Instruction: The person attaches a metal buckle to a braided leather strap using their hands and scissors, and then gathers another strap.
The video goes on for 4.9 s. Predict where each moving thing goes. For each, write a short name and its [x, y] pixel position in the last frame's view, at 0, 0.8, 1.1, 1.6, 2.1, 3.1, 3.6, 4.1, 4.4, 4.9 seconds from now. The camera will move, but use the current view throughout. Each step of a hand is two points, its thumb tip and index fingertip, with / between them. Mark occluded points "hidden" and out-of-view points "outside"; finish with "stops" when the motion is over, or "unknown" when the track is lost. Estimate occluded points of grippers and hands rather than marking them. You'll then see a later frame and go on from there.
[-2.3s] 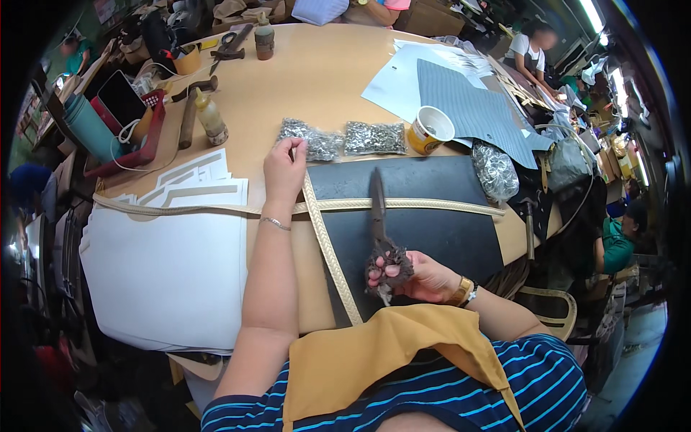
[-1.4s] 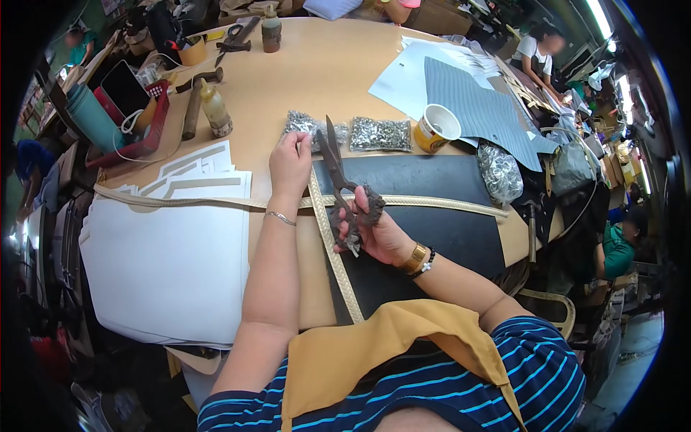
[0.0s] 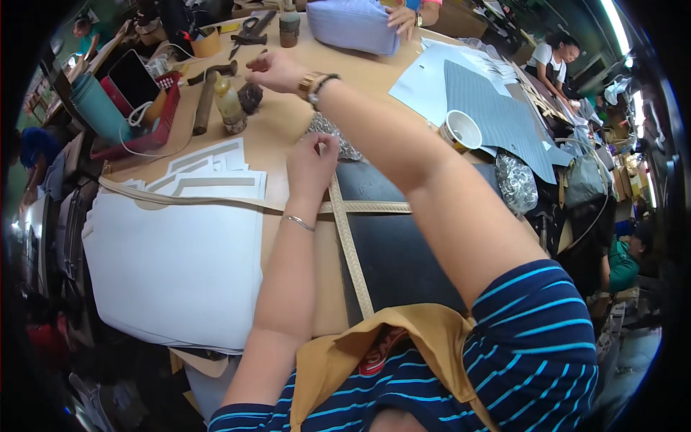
beige braided leather strap: [349, 246] [343, 255] [343, 255] [340, 254] [349, 261] [409, 303] [417, 302] [418, 300] [423, 300] [426, 296]
silver metal buckle: hidden hidden hidden hidden [348, 137] [412, 245] [422, 248] [419, 243] stops
left hand: [338, 140]/[333, 144] [328, 131]/[318, 143] [322, 131]/[318, 137] [320, 134]/[320, 127] [349, 143]/[344, 143] [413, 254]/[402, 237] [419, 258]/[410, 251] [415, 251]/[402, 228] [420, 258]/[410, 215] [414, 250]/[408, 229]
right hand: [255, 79]/[262, 77] [351, 138]/[343, 135] [345, 133]/[345, 128] [347, 133]/[349, 129] [395, 165]/[399, 160] [439, 248]/[434, 237] [435, 255]/[437, 250] [437, 248]/[438, 239] [427, 247]/[423, 237] [436, 249]/[431, 241]

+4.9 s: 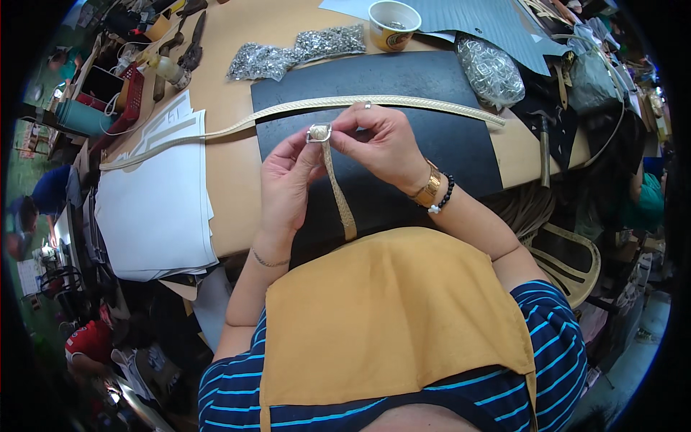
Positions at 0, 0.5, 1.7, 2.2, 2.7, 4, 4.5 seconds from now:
beige braided leather strap: [338, 194] [337, 200] [338, 197] [357, 191] [354, 194] [329, 200] [332, 199]
silver metal buckle: [318, 133] [324, 142] [323, 138] [339, 139] [338, 143] [300, 142] [304, 141]
left hand: [311, 141]/[311, 123] [314, 146]/[320, 140] [317, 153]/[318, 143] [325, 149]/[332, 144] [329, 153]/[339, 145] [302, 151]/[300, 140] [303, 148]/[306, 140]
right hand: [333, 137]/[328, 129] [342, 150]/[344, 136] [334, 150]/[333, 142] [355, 142]/[357, 132] [348, 150]/[365, 136] [328, 43]/[329, 40] [331, 34]/[331, 35]

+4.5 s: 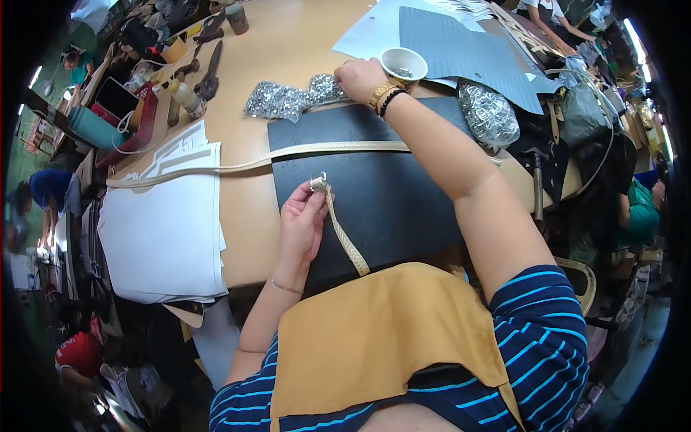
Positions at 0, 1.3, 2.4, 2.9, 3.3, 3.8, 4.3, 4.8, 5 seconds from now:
beige braided leather strap: [343, 238] [351, 269] [368, 242] [398, 240] [366, 245] [367, 281] [391, 281] [398, 287] [399, 287]
silver metal buckle: [318, 183] [366, 240] [349, 192] [372, 175] [346, 177] [381, 247] [402, 286] [406, 290] [406, 291]
left hand: [318, 190]/[320, 182] [350, 233]/[359, 242] [346, 201]/[344, 188] [364, 190]/[364, 170] [346, 187]/[349, 174] [362, 240]/[385, 254] [375, 265]/[395, 285] [380, 276]/[400, 290] [385, 279]/[401, 290]
right hand: [343, 78]/[343, 79] [378, 221]/[369, 213] [370, 206]/[365, 196] [388, 200]/[388, 189] [403, 191]/[401, 182] [413, 235]/[408, 225] [408, 277]/[404, 269] [410, 281]/[404, 273] [412, 283]/[408, 278]

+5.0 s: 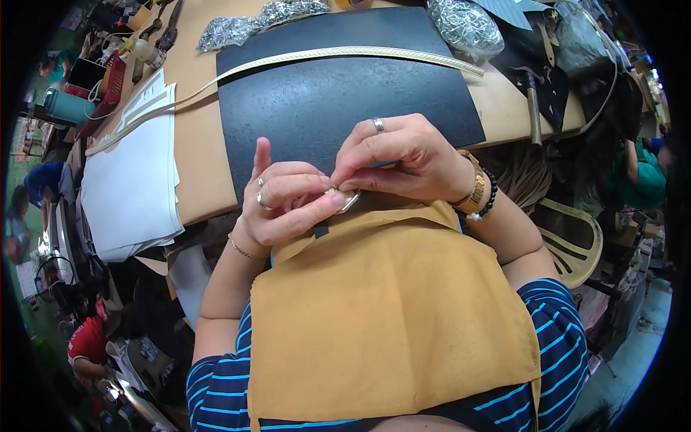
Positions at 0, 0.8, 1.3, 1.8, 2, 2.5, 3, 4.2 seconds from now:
beige braided leather strap: [337, 195] [332, 177] [338, 173] [342, 172] [343, 170] [334, 173] [339, 163] [302, 169]
silver metal buckle: [348, 201] [322, 162] [324, 149] [317, 152] [320, 145] [316, 123] [321, 102] [329, 38]
left hand: [326, 190]/[340, 199] [317, 159]/[306, 151] [314, 155]/[308, 137] [303, 158]/[292, 137] [305, 155]/[293, 133] [327, 144]/[312, 98] [327, 118]/[321, 84] [306, 67]/[321, 55]
right hand: [352, 187]/[343, 178] [333, 162]/[324, 136] [331, 151]/[324, 131] [330, 156]/[320, 131] [332, 147]/[322, 124] [323, 137]/[315, 120] [323, 117]/[318, 101] [327, 36]/[317, 39]

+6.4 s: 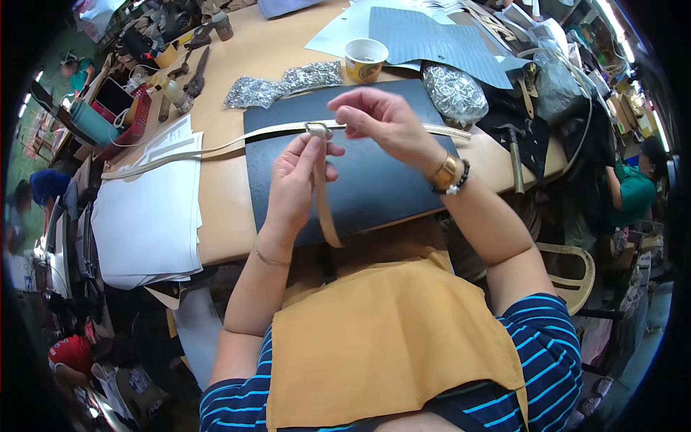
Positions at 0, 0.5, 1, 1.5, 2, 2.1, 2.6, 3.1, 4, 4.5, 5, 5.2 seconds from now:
beige braided leather strap: [323, 200] [322, 173] [319, 176] [388, 86] [373, 146] [388, 156] outside outside outside hidden hidden hidden
beige braided leather strap: [283, 127] [283, 127] [283, 127] [283, 127] [283, 127] [283, 127] [283, 127] [283, 127] [249, 205] [246, 222] [239, 255] [220, 245]
silver metal buckle: [316, 131] [269, 133] [282, 121] hidden hidden hidden hidden hidden hidden hidden hidden hidden
left hand: [317, 138]/[330, 132] [270, 144]/[291, 123] [296, 144]/[307, 127] [233, 196]/[238, 184] [78, 283]/[77, 275] [70, 253]/[68, 243] [328, 6]/outside [352, 187]/[352, 168] [158, 177]/[161, 170] [114, 184]/[115, 178] [128, 167]/[138, 149] [183, 161]/[187, 149]
right hand: [344, 111]/[332, 107] [315, 182]/[319, 191] [330, 189]/[320, 192] [558, 19]/[545, 9] [506, 54]/[494, 56] [492, 49]/[481, 54] [519, 14]/[521, 12] [441, 143]/[440, 130] [479, 251]/[481, 249] [544, 266]/[547, 265] [512, 234]/[515, 231] [478, 234]/[483, 230]

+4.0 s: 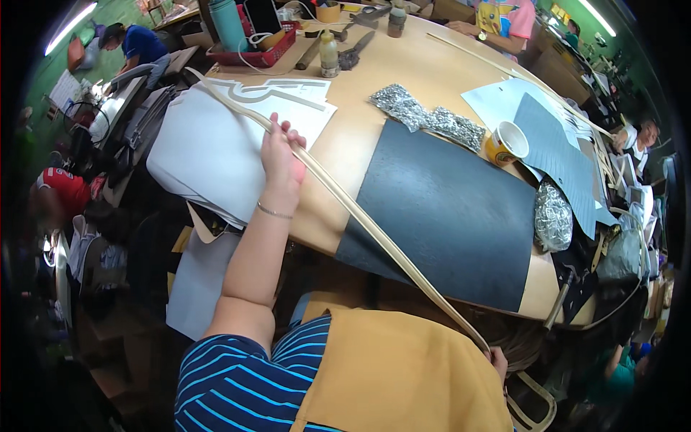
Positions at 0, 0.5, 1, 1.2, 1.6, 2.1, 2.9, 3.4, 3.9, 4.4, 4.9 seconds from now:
beige braided leather strap: [356, 211] [348, 221] [328, 252] [314, 235] [353, 236] [373, 246] [413, 247] [409, 245] [401, 242] stops
left hand: [275, 120]/[281, 115] [220, 92]/[225, 87] [256, 91]/[276, 82] [322, 130]/[328, 120] [372, 188]/[388, 175] [396, 212]/[414, 204] [421, 256]/[428, 231] [428, 241]/[435, 235] [420, 219]/[427, 217] [423, 228]/[431, 227] [420, 223]/[427, 221]
right hand: [485, 353]/[487, 353] [519, 395]/[522, 395] [518, 355]/[521, 354] [497, 341]/[503, 340] [473, 330]/[479, 328] [454, 292]/[456, 283] [454, 260]/[453, 244] [460, 242]/[461, 226] [443, 122]/[441, 116] [514, 130]/[516, 124] [505, 132]/[507, 129]

